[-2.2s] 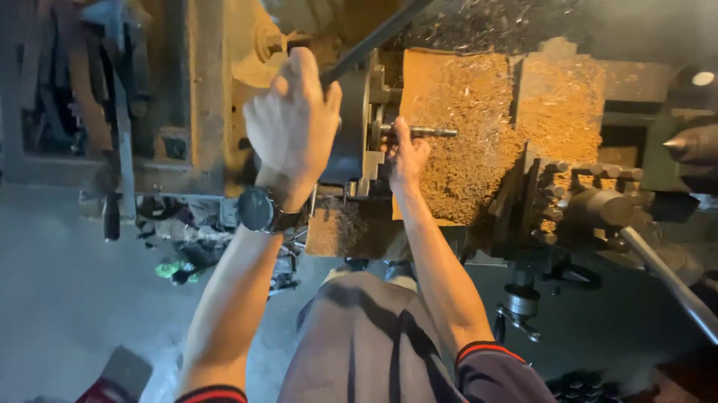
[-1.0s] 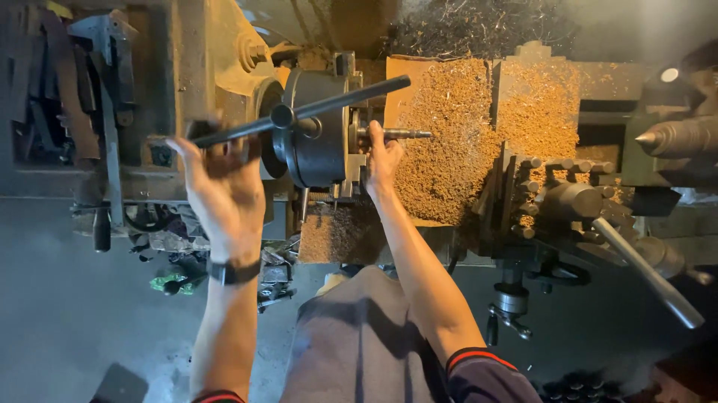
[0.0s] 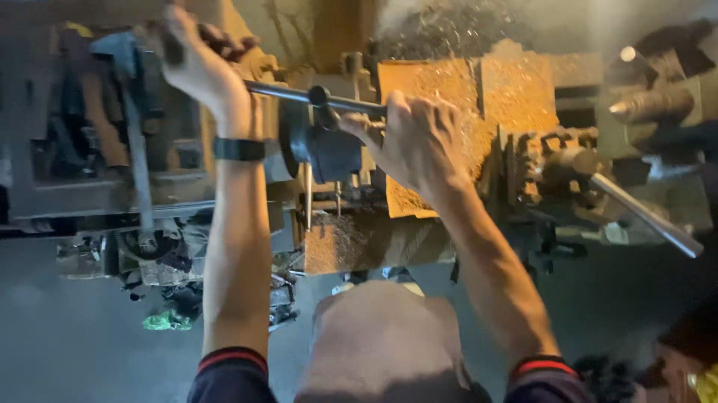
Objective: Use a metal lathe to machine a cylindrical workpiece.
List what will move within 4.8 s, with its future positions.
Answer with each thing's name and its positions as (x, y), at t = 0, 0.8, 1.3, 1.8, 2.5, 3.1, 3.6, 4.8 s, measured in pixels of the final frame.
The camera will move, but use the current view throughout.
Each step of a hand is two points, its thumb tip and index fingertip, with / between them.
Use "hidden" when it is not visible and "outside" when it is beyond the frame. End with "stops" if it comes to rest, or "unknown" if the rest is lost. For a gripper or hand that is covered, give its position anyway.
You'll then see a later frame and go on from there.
T-handle steel chuck key: (320, 98) (549, 135) (543, 141) (523, 157) (477, 116) (447, 69) (439, 77) (482, 226)
round metal lathe chuck: (331, 132) (331, 132) (331, 132) (347, 126) (352, 132) (350, 130) (348, 130) (347, 142)
small black switch lever: hidden (231, 216) (231, 216) (251, 234) hidden hidden hidden (235, 231)
left hand: (165, 18)/(185, 24) (237, 220)/(228, 227) (243, 233)/(229, 218) (345, 152)/(333, 126) (388, 128)/(365, 94) (387, 98)/(362, 77) (385, 99)/(363, 77) (252, 230)/(235, 232)
right hand: (346, 132)/(396, 130) (527, 116)/(528, 120) (521, 124)/(521, 128) (506, 142)/(505, 145) (471, 107)/(479, 122) (441, 69)/(449, 75) (436, 72)/(444, 79) (470, 212)/(468, 218)

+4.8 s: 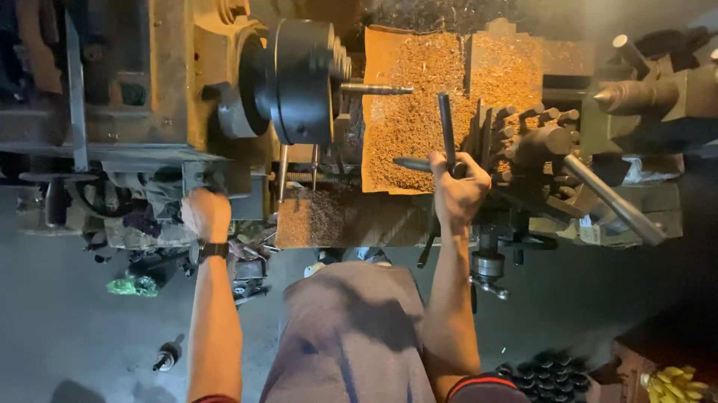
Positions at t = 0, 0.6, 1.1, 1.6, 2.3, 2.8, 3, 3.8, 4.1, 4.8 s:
T-handle steel chuck key: (451, 168) (447, 168) (450, 166) (458, 132) (399, 7) (405, 3) (430, 28) (393, 128) (391, 131) (424, 186)
left hand: (224, 188)/(207, 190) (281, 182)/(276, 167) (330, 113)/(334, 99) (336, 77)/(308, 32) (333, 55)/(311, 13) (333, 57)/(312, 12) (332, 57)/(311, 14) (338, 63)/(317, 23) (336, 61)/(314, 22) (245, 166)/(227, 167)
right hand: (439, 154)/(437, 162) (435, 154)/(434, 163) (436, 153)/(435, 162) (447, 114)/(450, 133) (388, 2)/(399, 2) outside (423, 19)/(427, 33) (399, 119)/(389, 120) (400, 120)/(392, 122) (415, 178)/(412, 171)

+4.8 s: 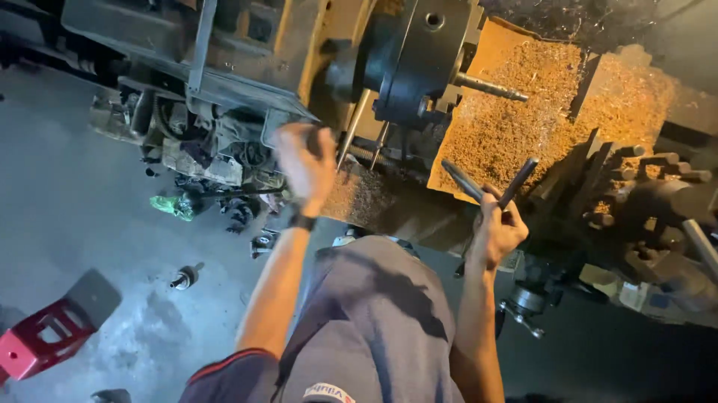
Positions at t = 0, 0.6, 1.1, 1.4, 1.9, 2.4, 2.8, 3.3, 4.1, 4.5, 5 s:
T-handle steel chuck key: (494, 204) (480, 208) (473, 205) (474, 208) (526, 157) (492, 43) (499, 40) (536, 174) (476, 199) stops
round metal lathe chuck: (424, 62) (424, 62) (424, 62) (424, 62) (402, 54) (404, 45) (405, 46) (419, 52) stops
small black switch lever: (270, 139) (264, 135) (283, 129) (283, 129) (283, 129) (283, 129) (283, 129) (283, 129) (269, 135) (264, 130) (266, 137)
left hand: (325, 132)/(309, 128) (277, 150)/(261, 140) (339, 143)/(335, 125) (374, 109)/(373, 92) (443, 38)/(439, 3) (438, 33)/(443, 5) (437, 32)/(443, 5) (362, 98)/(358, 95) (281, 137)/(272, 143) (269, 147)/(260, 132) (411, 196)/(415, 183)
right hand: (487, 194)/(485, 186) (471, 199)/(469, 191) (466, 199)/(465, 191) (466, 201)/(465, 194) (512, 131)/(512, 143) (486, 41)/(487, 49) (492, 37)/(492, 46) (524, 154)/(518, 169) (466, 185)/(462, 194) (465, 184)/(462, 192) (469, 186)/(469, 184)

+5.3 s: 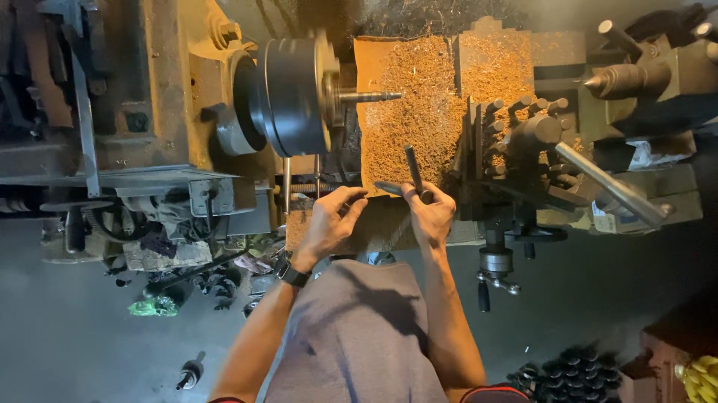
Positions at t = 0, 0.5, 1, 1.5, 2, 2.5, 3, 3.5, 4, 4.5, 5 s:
T-handle steel chuck key: (420, 194) (419, 193) (423, 181) (407, 29) (377, 25) (374, 15) (426, 47) (425, 199) (416, 203) stops
left hand: (365, 204)/(365, 191) (349, 191)/(351, 180) (325, 95)/(298, 60) (378, 157)/(381, 155) (373, 111)/(378, 110) (372, 112)/(375, 111) (375, 126)/(384, 124) (224, 220)/(205, 224) (213, 206)/(211, 226) (215, 230)/(195, 212) (327, 222)/(326, 208)
right hand: (407, 185)/(407, 183) (406, 185)/(406, 183) (411, 170)/(412, 178) (396, 30)/(407, 36) (374, 30)/(381, 19) (373, 9)/(379, 10) (409, 48)/(418, 56) (409, 189)/(410, 192) (402, 192)/(404, 197) stops

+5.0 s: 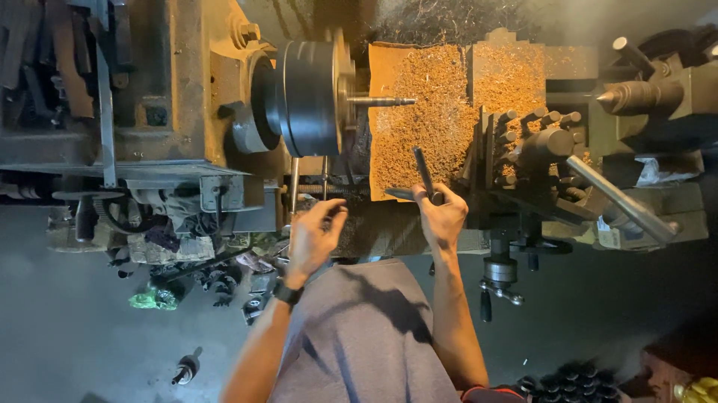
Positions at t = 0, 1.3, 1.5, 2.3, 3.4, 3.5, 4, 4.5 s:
T-handle steel chuck key: (431, 196) (431, 200) (434, 200) (475, 113) (388, 22) (391, 18) (427, 165) (421, 198)
left hand: (342, 215)/(342, 201) (333, 141)/(307, 110) (347, 157)/(330, 120) (355, 69)/(340, 47) (382, 107)/(384, 103) (381, 107)/(383, 105) (288, 186)/(282, 189) (223, 207)/(217, 210)
right hand: (418, 186)/(418, 190) (418, 190)/(418, 194) (420, 189)/(421, 193) (455, 96)/(467, 115) (387, 20)/(386, 13) (390, 10)/(390, 16) (406, 158)/(412, 166) (407, 187)/(410, 199)

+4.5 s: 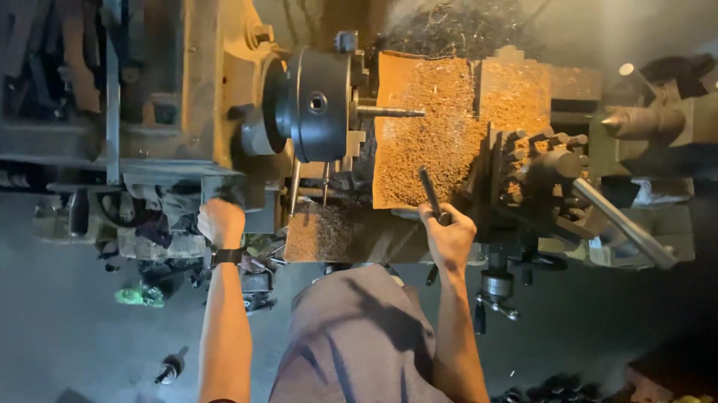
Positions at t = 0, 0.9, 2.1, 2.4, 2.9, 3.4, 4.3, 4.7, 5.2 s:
T-handle steel chuck key: (439, 216) (430, 218) (448, 218) (494, 123) (426, 51) (424, 46) (442, 191) (440, 211) (437, 212)
left hand: (235, 205)/(228, 207) (316, 192)/(312, 176) (379, 44)/(363, 33) (419, 165)/(424, 169) (401, 123)/(405, 123) (399, 124)/(401, 124) (307, 195)/(295, 197) (236, 196)/(234, 208) (230, 188)/(226, 205)
right hand: (426, 205)/(427, 216) (418, 209)/(418, 215) (434, 203)/(438, 208) (476, 115)/(488, 132) (426, 50)/(430, 49) (424, 47)/(431, 38) (424, 180)/(427, 189) (424, 203)/(425, 205) (422, 203)/(422, 205)

